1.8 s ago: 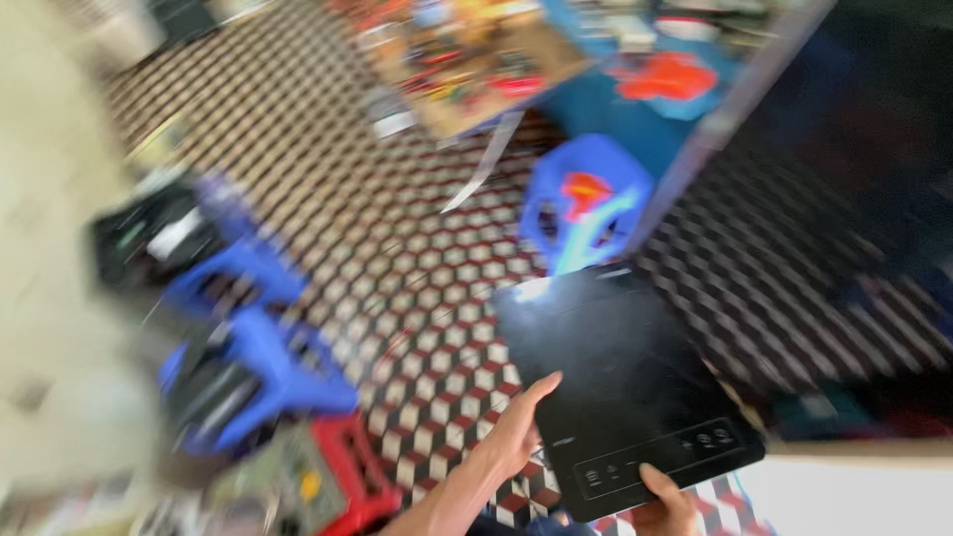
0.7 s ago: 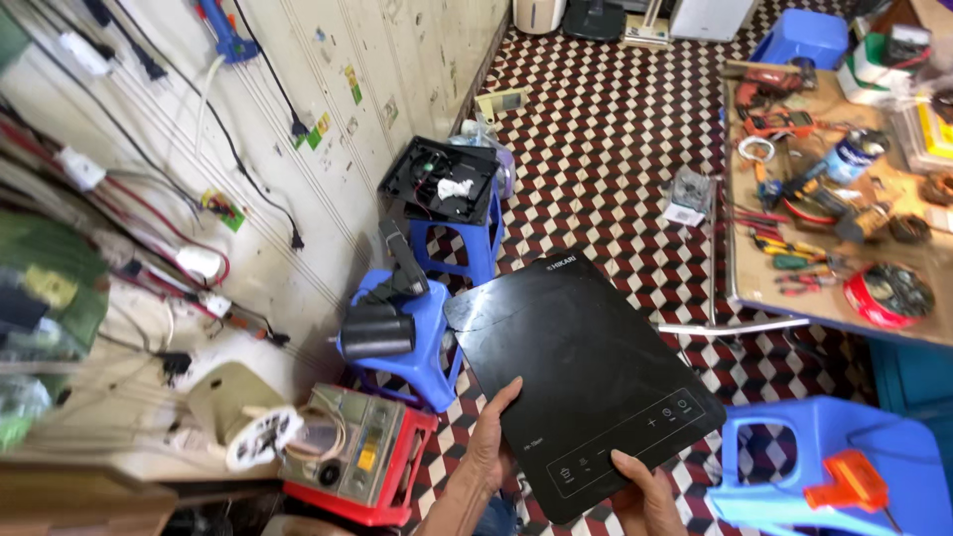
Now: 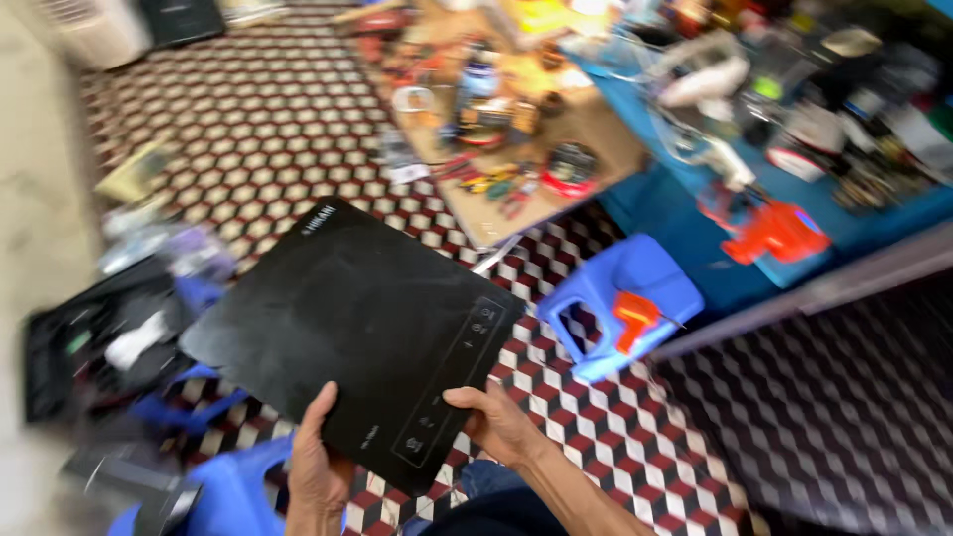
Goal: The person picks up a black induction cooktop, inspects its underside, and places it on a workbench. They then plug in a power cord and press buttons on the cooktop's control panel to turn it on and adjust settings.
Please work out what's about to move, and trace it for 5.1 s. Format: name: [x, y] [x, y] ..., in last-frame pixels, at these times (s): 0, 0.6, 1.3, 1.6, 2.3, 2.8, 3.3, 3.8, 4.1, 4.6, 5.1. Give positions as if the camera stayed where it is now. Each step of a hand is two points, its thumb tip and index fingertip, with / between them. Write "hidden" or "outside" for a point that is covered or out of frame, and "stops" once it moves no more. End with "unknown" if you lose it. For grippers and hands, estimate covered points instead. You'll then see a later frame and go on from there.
black induction cooktop: [357, 342] [387, 221] [302, 143] [237, 111] [257, 71] [254, 31] [272, 1] [306, 6] [318, 6] [323, 10] [351, 25]
blue and white can of parts: [479, 77] [479, 77] [479, 77] [479, 77] outside outside [404, 1] stops
yellow and black cordless drill: [499, 122] [499, 122] [499, 122] [499, 122] [499, 122] [499, 122] [499, 122] [431, 92] [485, 123] stops
crumpled white rag: hidden [408, 89] [408, 89] [408, 89] [408, 89] [408, 89] [408, 89] [408, 89] [408, 89] [408, 89] [443, 115]
left hand: [329, 387]/[353, 379] [351, 234]/[367, 238] [262, 146]/[283, 158] [207, 127]/[232, 140] [230, 94]/[250, 100] [227, 56]/[246, 69] [245, 16]/[255, 37] [273, 2]/[284, 24] outside/[297, 24] outside/[302, 24] [328, 16]/[335, 35]
right hand: [452, 391]/[440, 371] [435, 271]/[426, 276] [362, 192]/[362, 222] [379, 112]/[389, 126] [366, 24]/outside outside [409, 94]/[406, 120] [409, 100]/[415, 113] [465, 127]/[473, 145] [413, 117]/[423, 126] [419, 124]/[416, 134]

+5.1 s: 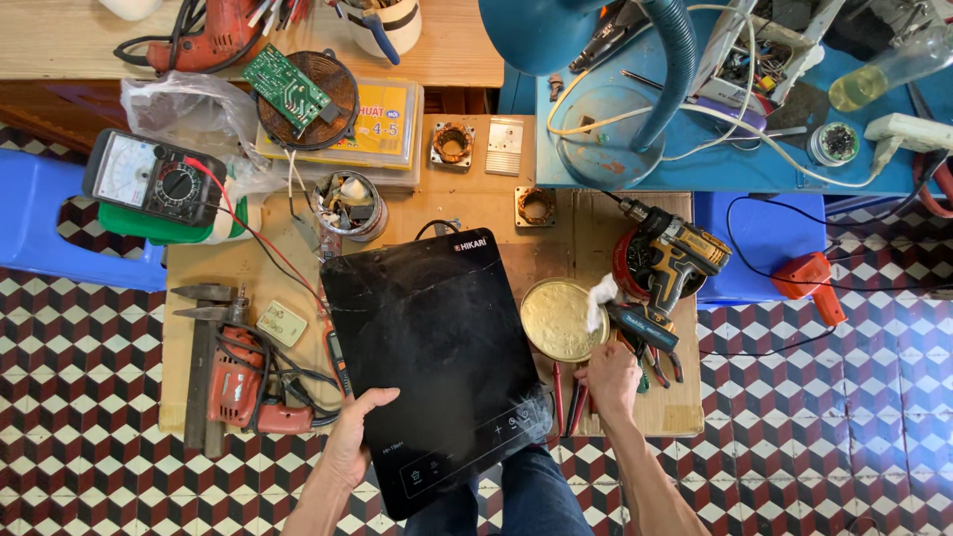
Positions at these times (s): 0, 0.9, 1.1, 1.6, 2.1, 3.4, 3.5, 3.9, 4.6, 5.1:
black induction cooktop: [435, 366] [467, 316] [467, 314] [472, 288] stops
round gold tin: [563, 320] [587, 243] stops
crumpled white rag: [600, 301] [564, 203] [564, 203] [564, 203] [564, 203] [564, 203] [564, 203] [564, 203] [564, 203] hidden
black power cord with plug: hidden hidden hidden hidden hidden [831, 513] [901, 481] [774, 357] [947, 191] [923, 235]
left hand: [390, 392]/[397, 380] [412, 331]/[422, 334] [393, 315]/[412, 319] [396, 336]/[401, 340] [408, 436]/[389, 424] [458, 451]/[464, 464] [490, 459]/[485, 461] [778, 341]/[782, 374] [873, 279]/[864, 270] [937, 223]/[896, 230]
right hand: [599, 346]/[594, 351] [573, 367]/[581, 364] [571, 376]/[551, 385] [596, 336]/[578, 337] [574, 501]/[574, 499] outside outside outside/[741, 504] [941, 238]/[952, 226] [904, 243]/[921, 240]

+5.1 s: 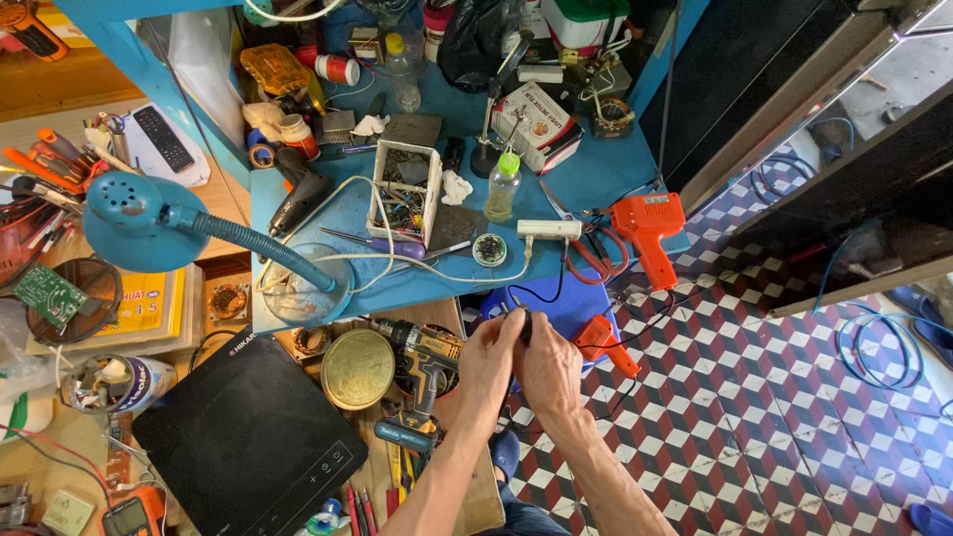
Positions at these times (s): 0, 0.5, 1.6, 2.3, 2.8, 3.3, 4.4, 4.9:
black power cord with plug: [526, 325] [479, 326] [411, 289] [419, 327] [451, 331] [518, 249] [552, 257] [510, 283]
white power strip: [549, 229] [549, 229] [549, 229] [549, 229] [551, 227] [569, 214] [564, 209] [548, 218]
left hand: [515, 318]/[517, 322] [470, 317]/[484, 332] [428, 328]/[419, 311] [438, 333]/[447, 334] [472, 335]/[481, 346] [536, 259]/[528, 267] [570, 261]/[571, 275] [513, 276]/[532, 302]
right hand: [515, 333]/[530, 328] [485, 338]/[481, 308] [397, 302]/[417, 266] [584, 229]/[589, 214] [552, 239]/[559, 225] [573, 227]/[575, 208] [568, 215]/[573, 206] [550, 216]/[554, 202]

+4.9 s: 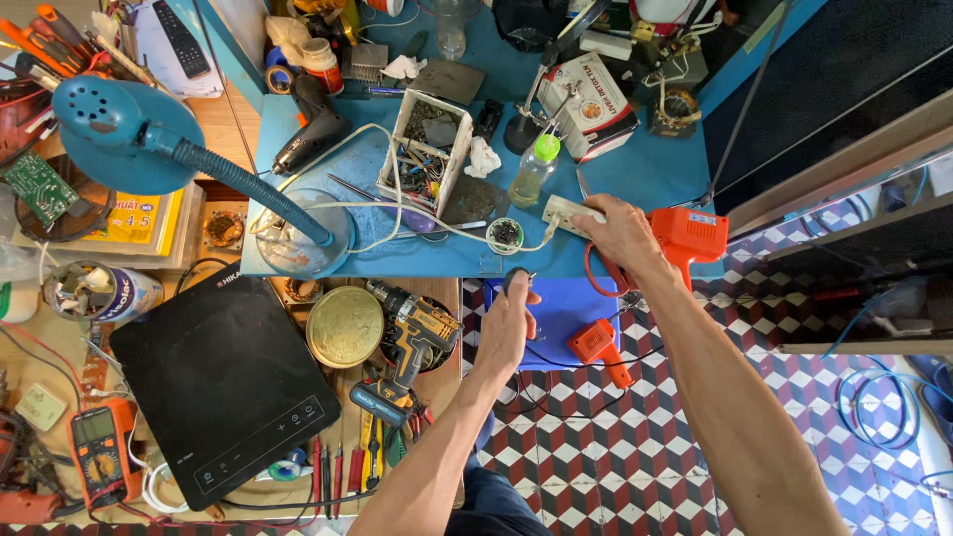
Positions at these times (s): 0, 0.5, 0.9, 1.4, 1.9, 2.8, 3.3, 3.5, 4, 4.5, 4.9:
black power cord with plug: [517, 281] [486, 310] [509, 307] [559, 271] [557, 249] [570, 259] [578, 261] [580, 257] [577, 255] [563, 251] [563, 251]
clear bottle with green cap: [533, 171] [533, 171] [533, 171] [533, 171] [496, 198] [496, 208] stops
left hand: [521, 277]/[536, 306] [474, 292]/[485, 341] [497, 300]/[534, 325] [559, 277]/[559, 278] [559, 258]/[554, 253] [574, 264]/[566, 256] [582, 264]/[572, 256] [581, 264]/[573, 250] [589, 258]/[577, 250] [506, 402]/[493, 387] [348, 494]/[363, 503]
right hand: [578, 216]/[586, 200] [592, 323]/[582, 324] [631, 239]/[633, 231] [565, 213]/[582, 211] [578, 198]/[556, 217] [589, 205]/[563, 232] [592, 216]/[568, 238] [590, 217]/[569, 240] [570, 234]/[573, 210] [583, 224]/[597, 206] [451, 407]/[452, 390]

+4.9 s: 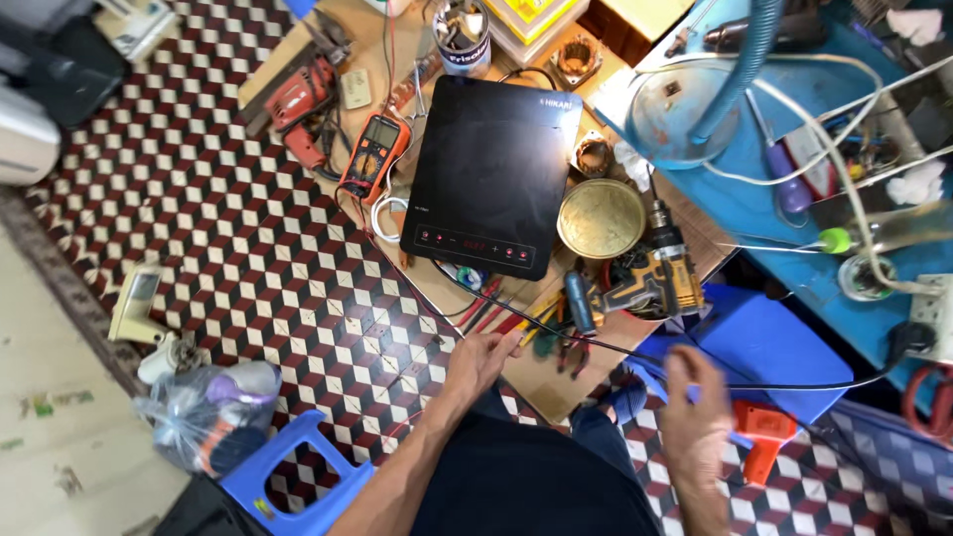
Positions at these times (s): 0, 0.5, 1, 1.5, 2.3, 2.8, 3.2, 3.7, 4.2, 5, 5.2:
left hand: [517, 341]/[513, 356] [496, 301]/[490, 287] [465, 304]/[463, 299] [468, 307]/[462, 313] [471, 298]/[467, 285] [473, 306]/[468, 287] stops
right hand: [674, 365]/[682, 352] [498, 326]/[513, 319] [499, 304]/[513, 291] [503, 303]/[518, 290] [502, 295]/[511, 282] [500, 301]/[512, 287] [495, 305]/[505, 294] [485, 299]/[494, 282] [491, 304]/[496, 286] [494, 299]/[500, 279] [503, 302]/[515, 289]

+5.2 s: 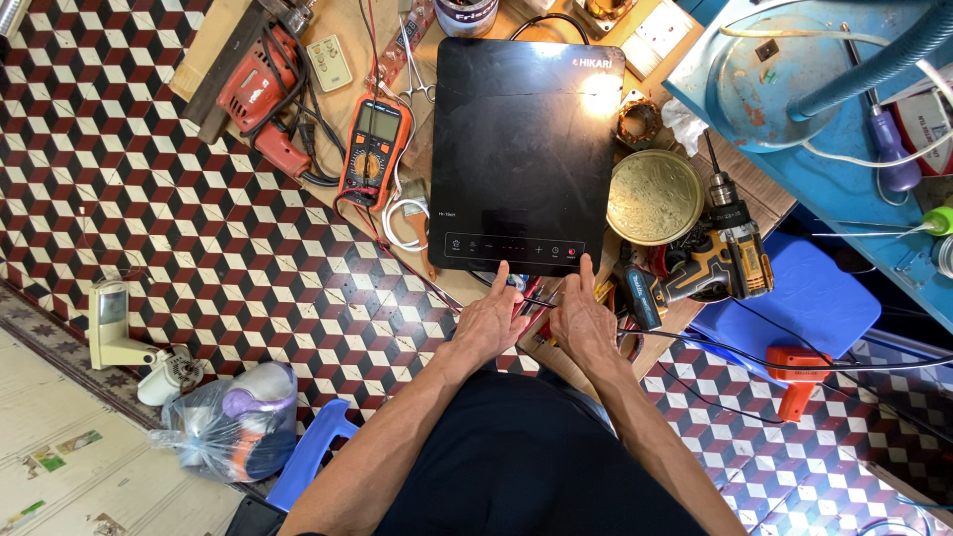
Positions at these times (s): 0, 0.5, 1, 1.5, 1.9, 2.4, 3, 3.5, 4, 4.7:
left hand: [525, 321]/[516, 301] [526, 322]/[517, 303] [526, 323]/[517, 303] [526, 323]/[515, 303] [525, 322]/[515, 304] [526, 322]/[514, 304] [527, 322]/[517, 303] [526, 321]/[517, 303] [526, 321]/[518, 304] [521, 303]/[505, 279]
right hand: [562, 312]/[571, 294] [562, 310]/[566, 289] [561, 310]/[563, 288] [557, 307]/[558, 288] [559, 308]/[558, 288] [548, 321]/[556, 298] stops

